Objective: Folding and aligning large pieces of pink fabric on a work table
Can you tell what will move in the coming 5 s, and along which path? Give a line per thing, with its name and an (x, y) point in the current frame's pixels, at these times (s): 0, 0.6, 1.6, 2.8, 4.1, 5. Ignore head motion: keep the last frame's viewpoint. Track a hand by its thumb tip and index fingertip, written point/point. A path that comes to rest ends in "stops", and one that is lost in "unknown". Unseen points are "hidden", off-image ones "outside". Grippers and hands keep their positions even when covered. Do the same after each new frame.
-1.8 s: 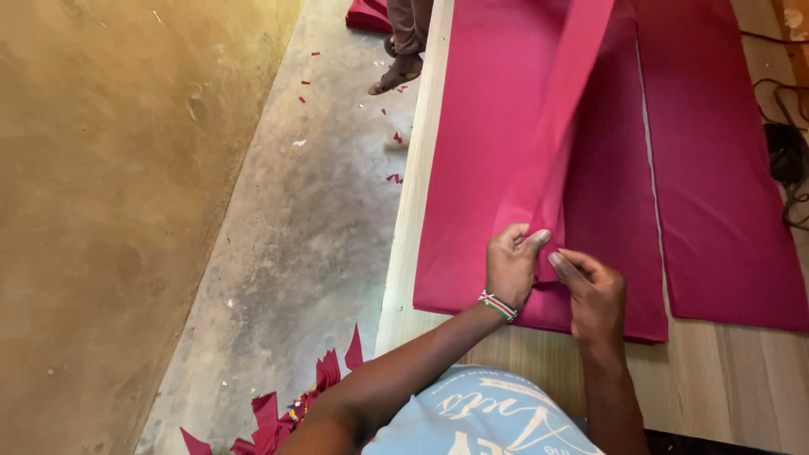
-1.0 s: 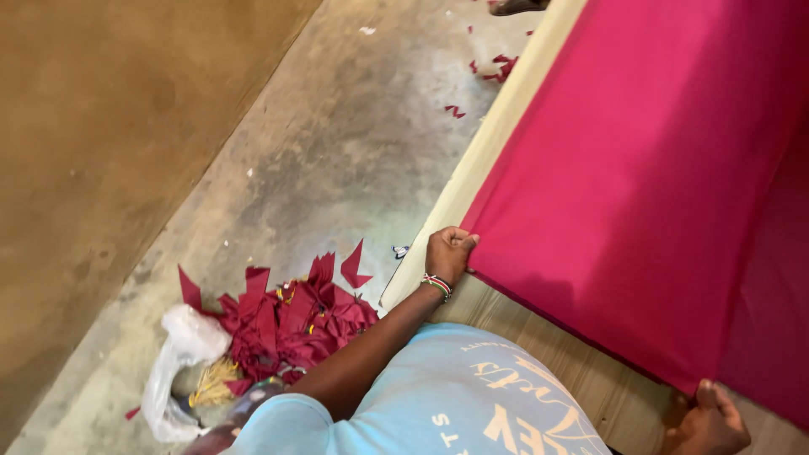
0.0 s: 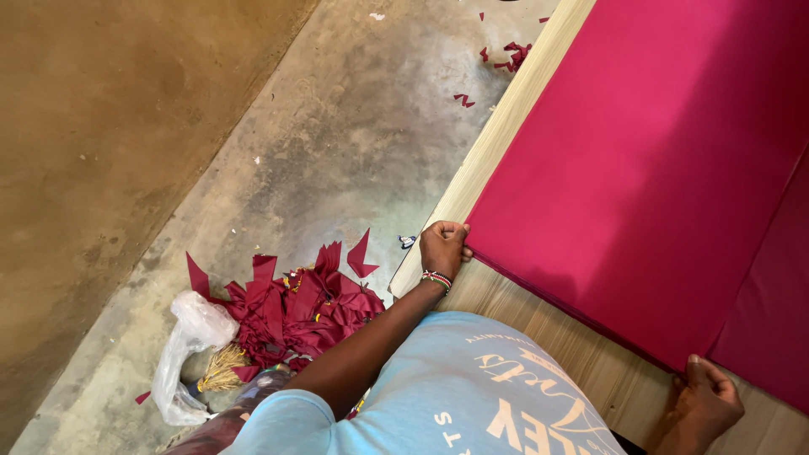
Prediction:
pink fabric sheet: (655, 164) (746, 161) (746, 161) (746, 161) hidden hidden
pink fabric sheet: (771, 303) outside (742, 128) (756, 97) (642, 172) (631, 170)
left hand: (467, 225)/(462, 234) (462, 226)/(458, 230) (665, 232)/(654, 224) (609, 119)/(640, 103) (474, 223)/(471, 226) (467, 226)/(456, 234)
right hand: (692, 358)/(696, 362) (709, 333)/(725, 340) (699, 264)/(700, 261) (752, 243)/(742, 233) (729, 362)/(724, 372) (702, 356)/(704, 365)

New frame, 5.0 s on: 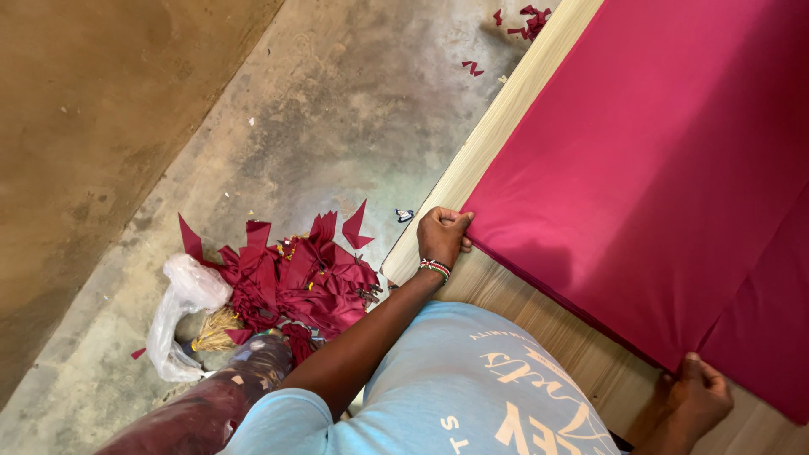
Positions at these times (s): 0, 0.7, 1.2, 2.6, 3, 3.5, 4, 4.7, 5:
pink fabric sheet: (765, 322) outside outside (684, 164) (676, 166) (673, 165) (692, 156) stops
pink fabric sheet: hidden hidden hidden (788, 288) (788, 288) (788, 288) outside outside outside
left hand: (471, 213)/(460, 221) (445, 219)/(445, 218) (444, 201)/(446, 197) (484, 208)/(480, 216) (475, 207)/(470, 217) (471, 209)/(464, 217) (464, 214)/(457, 220) (446, 204)/(442, 202) (641, 239)/(636, 221)
right hand: (696, 354)/(696, 363) (730, 347)/(736, 346) (788, 324)/(793, 329) (697, 352)/(699, 353) (687, 350)/(687, 354) (694, 345)/(694, 354) (709, 327)/(730, 330) (755, 338)/(761, 350) (695, 271)/(704, 275)

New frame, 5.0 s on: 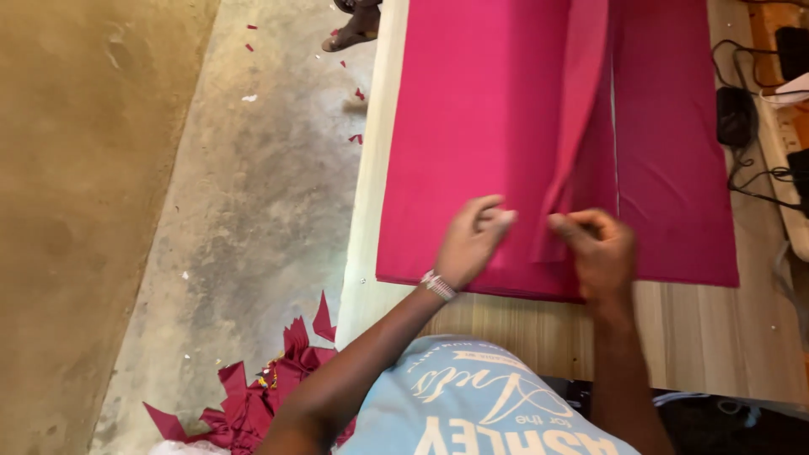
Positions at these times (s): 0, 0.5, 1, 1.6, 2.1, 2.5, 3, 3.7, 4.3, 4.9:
pink fabric sheet: (582, 114) (597, 114) (570, 64) (516, 131) (522, 157) (497, 157) (490, 159) (491, 169) (504, 161) (504, 161)
pink fabric sheet: (670, 145) (670, 145) (670, 145) (670, 145) (670, 145) (670, 145) (670, 145) (670, 145) (652, 147) (669, 150)
left hand: (507, 214)/(500, 202) (467, 200)/(454, 194) (604, 131)/(611, 139) (427, 218)/(417, 239) (404, 249)/(410, 257) (400, 249)/(401, 258) (392, 257)/(393, 266) (389, 265)/(385, 273) (379, 270)/(375, 274) (377, 272)/(378, 276)

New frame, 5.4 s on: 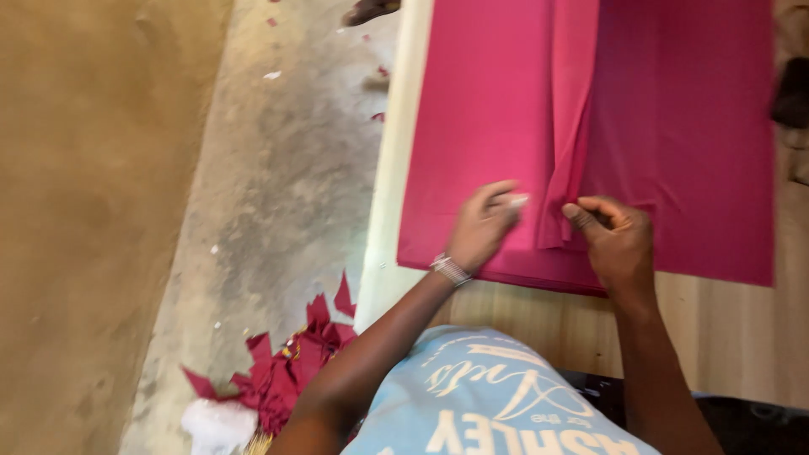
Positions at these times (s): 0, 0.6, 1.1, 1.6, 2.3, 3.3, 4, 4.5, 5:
pink fabric sheet: (571, 114) (546, 136) (512, 150) (496, 157) (542, 138) (542, 138) (542, 138) (542, 138) hidden
pink fabric sheet: (689, 139) (689, 139) (689, 139) (689, 139) (721, 157) (694, 109) (716, 58) outside (557, 89)
left hand: (519, 202)/(514, 190) (409, 227)/(407, 234) (407, 250)/(407, 255) (406, 252)/(404, 259) (408, 257)/(403, 262) (523, 204)/(522, 192) (590, 105)/(579, 94) (593, 72)/(606, 56) (407, 179)/(409, 188)
right hand: (570, 208)/(577, 202) (661, 269)/(650, 268) (662, 275)/(665, 280) (660, 271)/(668, 281) (662, 247)/(676, 243) (682, 204)/(681, 204) (808, 111)/(791, 122) (633, 109)/(598, 116) (678, 269)/(687, 233)

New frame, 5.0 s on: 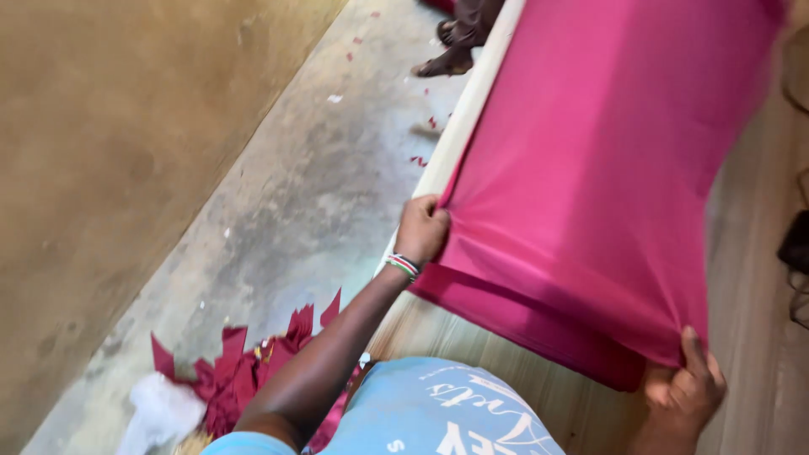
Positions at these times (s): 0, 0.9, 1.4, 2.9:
pink fabric sheet: (600, 171) (559, 196) (557, 201) (461, 182)
left hand: (443, 216)/(443, 224) (435, 274)/(434, 277) (431, 274)/(429, 278) (384, 291)/(388, 290)
right hand: (673, 370)/(687, 338) (683, 375)/(685, 380) (666, 372)/(667, 385) (428, 267)/(455, 248)

